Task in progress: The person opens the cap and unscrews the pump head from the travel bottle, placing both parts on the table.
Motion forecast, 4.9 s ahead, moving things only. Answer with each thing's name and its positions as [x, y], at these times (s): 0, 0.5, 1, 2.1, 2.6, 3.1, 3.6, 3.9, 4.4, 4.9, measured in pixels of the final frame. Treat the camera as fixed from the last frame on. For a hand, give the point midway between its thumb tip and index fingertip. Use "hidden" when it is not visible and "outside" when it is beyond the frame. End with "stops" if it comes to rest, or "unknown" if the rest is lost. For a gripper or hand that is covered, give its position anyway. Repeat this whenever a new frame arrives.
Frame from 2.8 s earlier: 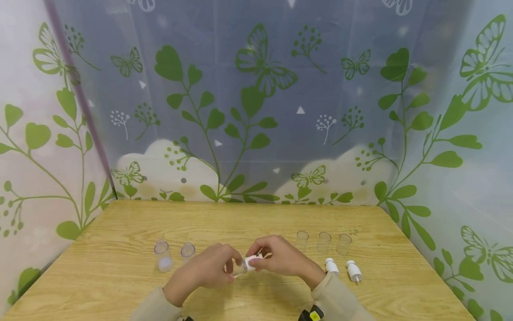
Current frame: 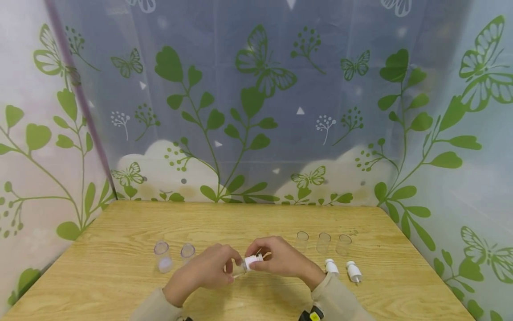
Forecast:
white pump head: [253, 262] [253, 261] [258, 259] [277, 260] [285, 261] [284, 261] [287, 262] [288, 260] [295, 265] [302, 265]
right hand: [249, 257] [250, 258] [254, 256] [271, 256] [279, 259] [278, 258] [280, 260] [282, 258] [288, 261] [295, 259]

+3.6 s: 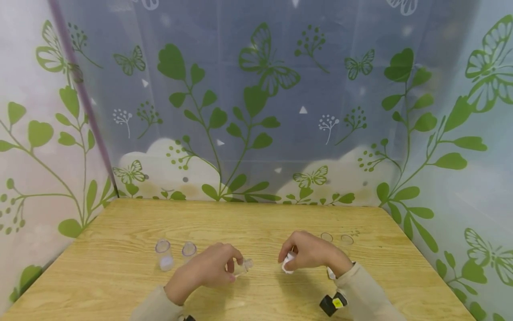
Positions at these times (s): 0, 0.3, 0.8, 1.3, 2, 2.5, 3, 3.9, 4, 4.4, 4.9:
white pump head: [289, 262] [290, 260] [296, 265] [304, 265] [308, 267] stops
right hand: [281, 260] [284, 258] [290, 261] [296, 259] stops

